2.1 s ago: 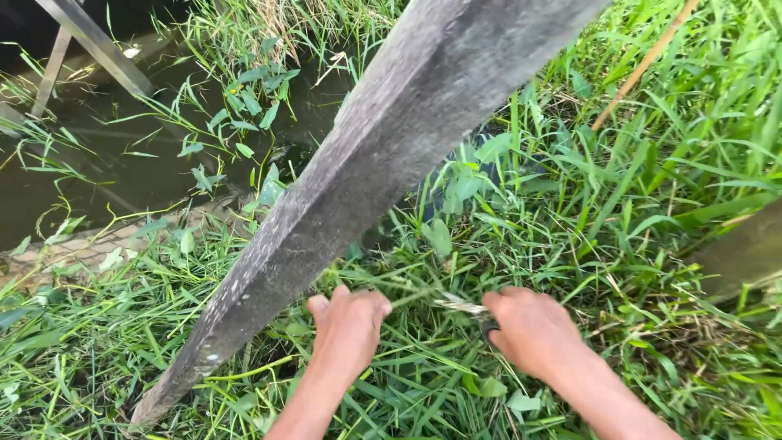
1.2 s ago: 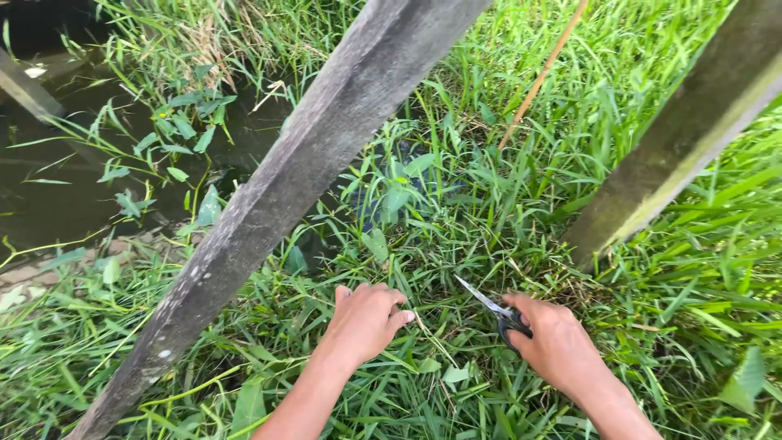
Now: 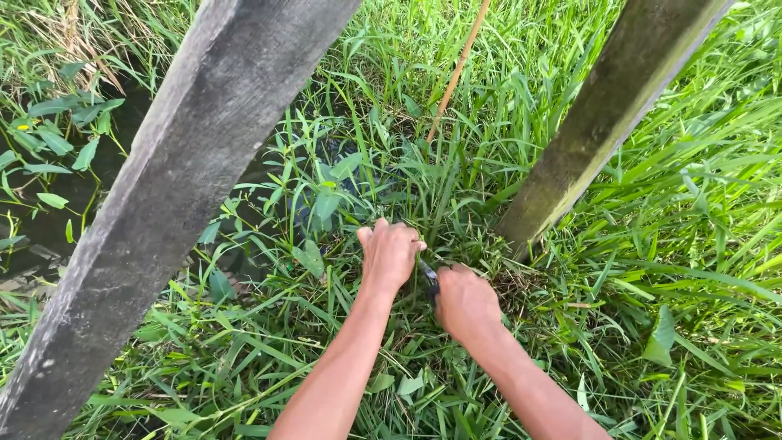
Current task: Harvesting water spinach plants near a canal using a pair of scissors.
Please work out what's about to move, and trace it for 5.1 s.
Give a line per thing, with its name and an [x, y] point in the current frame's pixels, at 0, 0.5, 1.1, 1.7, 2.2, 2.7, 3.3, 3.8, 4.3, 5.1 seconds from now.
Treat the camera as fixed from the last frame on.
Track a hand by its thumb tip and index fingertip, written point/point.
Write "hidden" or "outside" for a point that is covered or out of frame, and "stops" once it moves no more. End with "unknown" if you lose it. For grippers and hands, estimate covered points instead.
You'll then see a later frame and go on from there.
black-handled scissors: [430, 276] [465, 290] [453, 288] [518, 300] [441, 225] [419, 250] [472, 272] [436, 256] [361, 258] [374, 283]
left hand: [418, 242]/[417, 251] [431, 243]/[428, 247] [409, 247]/[405, 238] [424, 212]/[436, 174] [418, 223]/[413, 221] [402, 233]/[396, 239] [382, 321]/[359, 276] [329, 228]/[326, 220] [335, 266]/[325, 266] [310, 290]/[308, 293]
right hand: [449, 300]/[450, 282] [475, 318]/[487, 296] [476, 310]/[477, 298] [529, 329]/[538, 300] [474, 244]/[470, 231] [451, 267]/[444, 251] [497, 299]/[488, 261] [455, 280]/[456, 241] [387, 262]/[382, 252] [403, 299]/[393, 280]

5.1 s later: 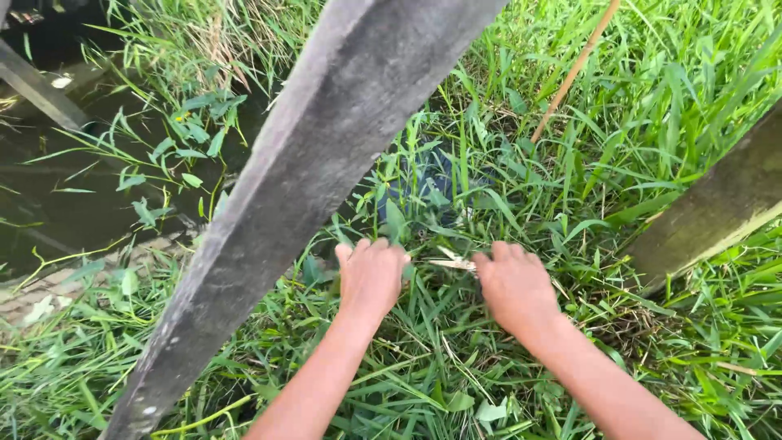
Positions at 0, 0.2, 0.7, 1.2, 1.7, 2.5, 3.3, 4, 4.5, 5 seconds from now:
black-handled scissors: [463, 264] [487, 292] [454, 290] [372, 286] [317, 294] [331, 320] [361, 352] [396, 254] [399, 260] [402, 267]
left hand: [402, 261]/[399, 263] [391, 331]/[375, 289] [339, 375]/[341, 342] [275, 392]/[276, 364] [267, 401]/[265, 373] [270, 401]/[267, 369] [284, 401]/[284, 371] [342, 311]/[341, 291] [332, 300]/[326, 283] [336, 302]/[336, 282]
right hand: [493, 284]/[483, 263] [503, 322]/[496, 281] [475, 310]/[477, 287] [391, 302]/[389, 282] [321, 307]/[323, 304] [355, 339]/[348, 318] [396, 373]/[384, 362] [403, 264]/[403, 255] [378, 258]/[378, 237] [432, 284]/[427, 277]

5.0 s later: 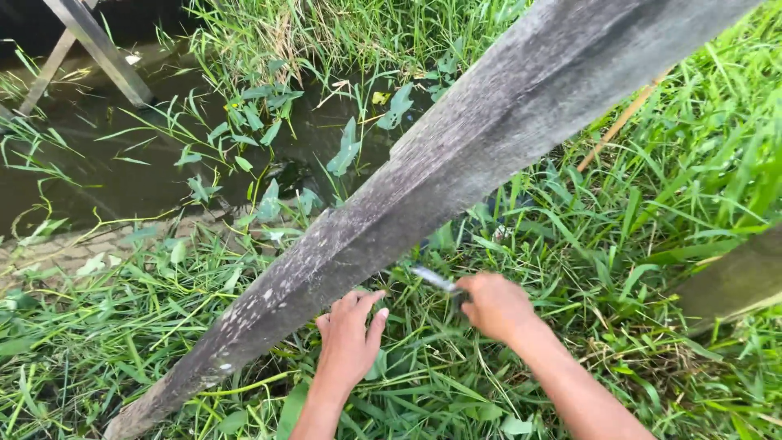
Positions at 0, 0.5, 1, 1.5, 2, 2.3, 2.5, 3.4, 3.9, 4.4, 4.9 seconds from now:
black-handled scissors: [447, 287] [467, 244] [439, 264] [523, 273] [589, 320] [602, 279] [602, 305] [537, 347] [781, 410] outside outside
left hand: [383, 314]/[383, 294] [381, 312]/[378, 291] [385, 299]/[382, 286] [428, 302]/[427, 277] [456, 299]/[455, 272] [503, 302]/[504, 276] [496, 302]/[497, 275] [504, 329]/[501, 335] [585, 346]/[588, 314] [648, 366]/[649, 339] outside
right hand: [478, 308]/[472, 300] [470, 256]/[481, 252] [453, 281]/[450, 267] [532, 298]/[549, 284] [595, 353]/[613, 334] [613, 315]/[629, 314] [622, 340]/[628, 324] [574, 379]/[569, 365] [757, 439]/outside outside outside

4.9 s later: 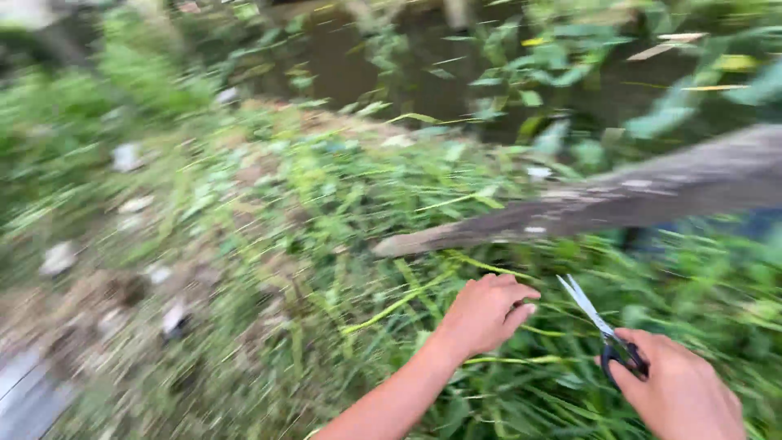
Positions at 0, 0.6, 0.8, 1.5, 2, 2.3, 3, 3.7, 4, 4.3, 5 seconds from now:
black-handled scissors: [607, 334] [560, 337] [587, 325] [605, 333] outside outside outside outside outside outside outside
left hand: [523, 309]/[529, 298] [497, 313]/[505, 292] [520, 283]/[529, 270] [550, 309]/[558, 290] [602, 437]/[616, 401] outside outside outside outside outside outside
right hand: [615, 372]/[619, 340] [583, 373]/[575, 336] [609, 361]/[602, 320] [615, 364]/[619, 329] outside outside outside outside outside outside outside

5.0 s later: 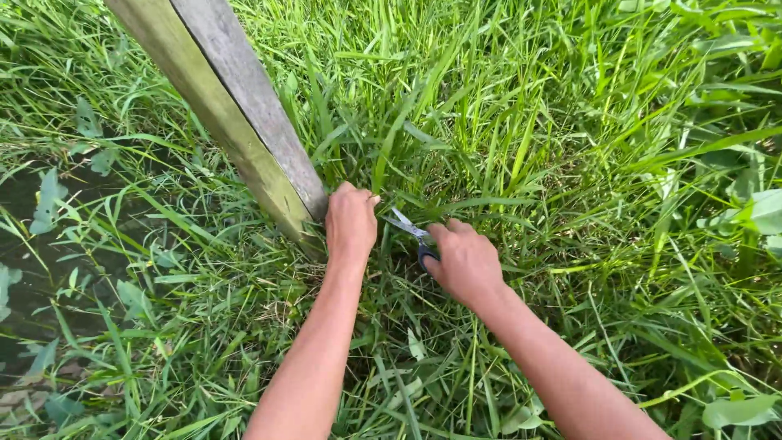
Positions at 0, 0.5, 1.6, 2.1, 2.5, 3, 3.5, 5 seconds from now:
black-handled scissors: [420, 235] [423, 239] [530, 262] [458, 247] [565, 255] [545, 256] [528, 259] [591, 274]
left hand: [375, 199]/[373, 202] [361, 197]/[364, 195] [468, 201]/[465, 178] [436, 203]/[437, 202] [464, 251]/[440, 214] [499, 214]/[500, 210] [500, 213]/[497, 215] [571, 223]/[560, 215]
right hand: [427, 262]/[432, 230] [430, 263]/[432, 239] [538, 293]/[540, 265] [469, 270]/[469, 253] [570, 281]/[575, 262] [552, 282]/[558, 261] [538, 282]/[540, 268] [591, 302]/[605, 280]

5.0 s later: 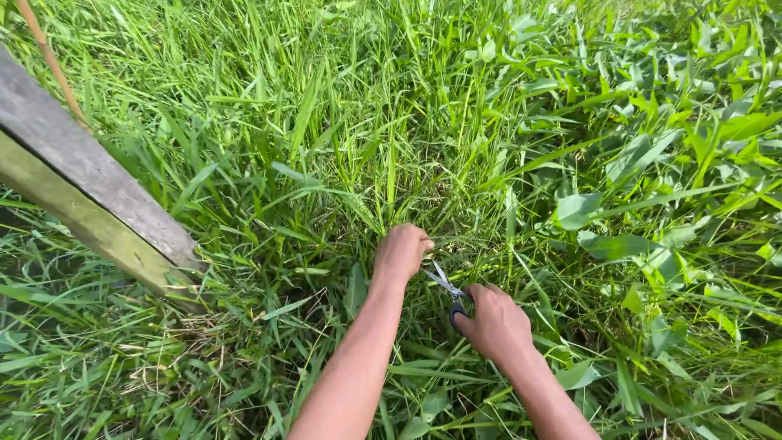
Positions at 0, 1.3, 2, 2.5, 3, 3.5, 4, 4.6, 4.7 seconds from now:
black-handled scissors: [453, 292] [307, 293] [386, 290] [525, 323] [757, 404] outside outside outside outside
left hand: [430, 247]/[421, 241] [244, 374]/[215, 340] [313, 325]/[319, 292] [502, 298]/[500, 275] [662, 381]/[664, 336] outside outside outside outside
right hand: [456, 319]/[467, 295] [328, 316]/[321, 282] [389, 323]/[394, 293] [517, 352]/[534, 323] outside/[779, 412] outside unknown

